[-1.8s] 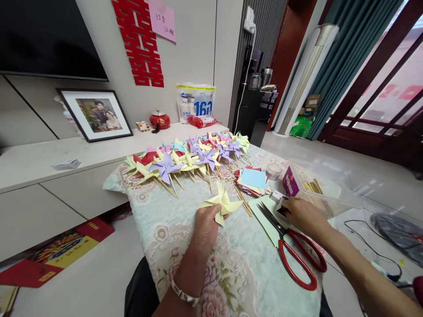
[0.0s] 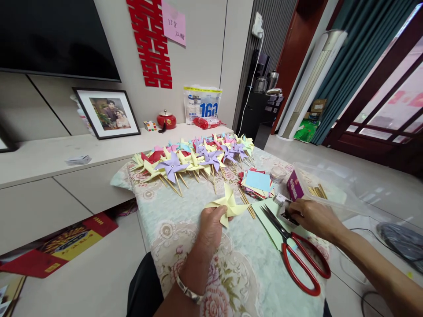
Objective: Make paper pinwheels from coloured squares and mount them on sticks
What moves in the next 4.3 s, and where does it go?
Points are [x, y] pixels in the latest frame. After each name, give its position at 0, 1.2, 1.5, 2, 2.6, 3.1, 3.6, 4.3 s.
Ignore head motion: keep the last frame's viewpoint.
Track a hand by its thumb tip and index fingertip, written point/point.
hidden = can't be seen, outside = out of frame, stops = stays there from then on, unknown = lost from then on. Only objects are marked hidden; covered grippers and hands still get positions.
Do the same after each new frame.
small metal thumbtack: hidden hidden hidden hidden hidden [288, 206] [237, 202] [232, 208]
right hand: [297, 212]/[293, 219] [299, 217]/[292, 219] [297, 216]/[294, 221] [295, 210]/[294, 218] [291, 213]/[291, 220] [292, 209]/[293, 214] [239, 200]/[239, 206] [234, 206]/[233, 212]

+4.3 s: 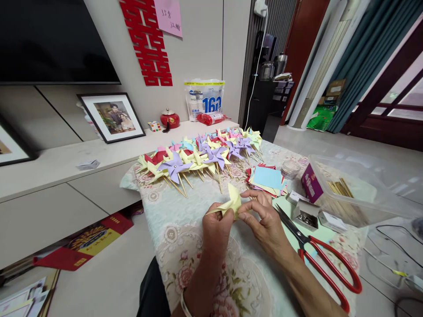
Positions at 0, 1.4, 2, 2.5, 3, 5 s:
left hand: [233, 210]/[230, 211] [238, 211]/[234, 212] [240, 211]/[236, 209] [240, 211]/[235, 211] [241, 212]/[238, 210] [233, 208]/[231, 203]
right hand: [241, 209]/[239, 216] [240, 209]/[239, 216] [239, 208]/[250, 182] [240, 207]/[247, 186] [240, 207]/[245, 189] unknown

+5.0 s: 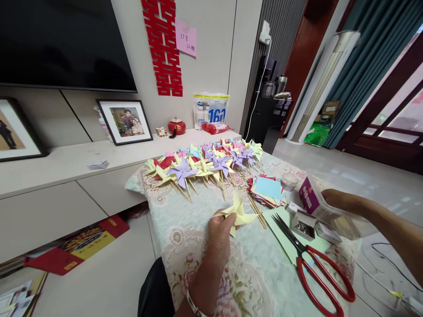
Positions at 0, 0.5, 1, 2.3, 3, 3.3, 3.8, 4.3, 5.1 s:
yellow paper pinwheel: [237, 213] [237, 213] [238, 213] [247, 215] [244, 241] [242, 244] [242, 248] [248, 243] [250, 220]
thin wooden stick: hidden hidden hidden [238, 251] [238, 227] [238, 213] [234, 221] [233, 222] [223, 220]
left hand: [238, 213]/[236, 210] [239, 214]/[236, 211] [239, 214]/[236, 211] [245, 221]/[241, 220] [221, 205]/[235, 214] [216, 205]/[227, 214] [235, 211]/[231, 211] [237, 212]/[234, 210] [217, 209]/[212, 199]

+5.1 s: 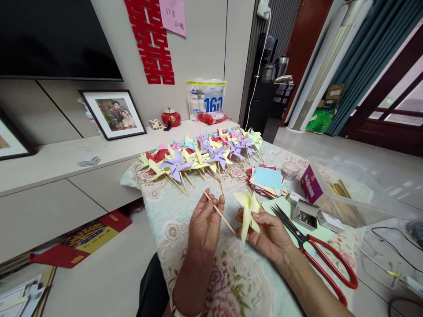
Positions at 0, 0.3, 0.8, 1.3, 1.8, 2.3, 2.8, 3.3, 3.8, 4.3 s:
yellow paper pinwheel: [248, 212] [248, 216] [261, 208] [269, 204] [247, 222] [251, 225] [251, 225] [250, 227] [250, 229] [252, 230]
thin wooden stick: [220, 213] [224, 212] [235, 208] [237, 208] [247, 211] [253, 214] [254, 215] [251, 216] [251, 217] [248, 219]
left hand: [213, 202]/[208, 192] [217, 202]/[210, 195] [227, 205]/[219, 194] [241, 211]/[241, 201] [249, 216]/[249, 207] [254, 224]/[254, 212] [252, 225]/[255, 214] [252, 223]/[253, 215] stops
right hand: [251, 217]/[248, 209] [251, 219]/[245, 208] [262, 212]/[259, 204] [270, 210]/[267, 199] [257, 218]/[255, 222] [263, 221]/[257, 220] stops

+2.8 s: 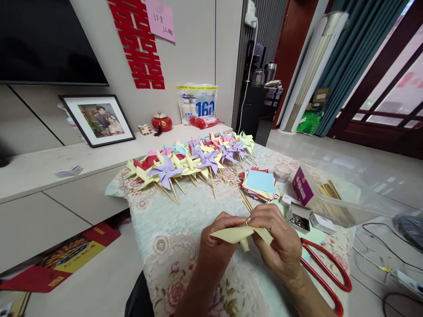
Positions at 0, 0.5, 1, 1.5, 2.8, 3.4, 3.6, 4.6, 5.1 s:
yellow paper pinwheel: [243, 234] [241, 237] [241, 239] [243, 240] [240, 236] [244, 242] [244, 242] [261, 211] [247, 240]
thin wooden stick: [245, 223] [242, 225] [242, 226] [239, 228] [242, 222] [236, 219] [235, 219] [228, 206] [204, 218]
left hand: [244, 234]/[247, 222] [244, 232]/[245, 223] [244, 231]/[245, 226] [243, 231]/[244, 226] [240, 226]/[244, 221] [237, 223]/[239, 219] [235, 222]/[237, 219] [212, 211]/[205, 199] [209, 210]/[208, 201]
right hand: [256, 230]/[248, 229] [255, 232]/[246, 231] [254, 232]/[246, 231] [253, 231]/[248, 232] [251, 229]/[246, 231] [258, 235]/[249, 237] [255, 236]/[248, 237] [259, 215]/[256, 209] [246, 240]/[239, 236]

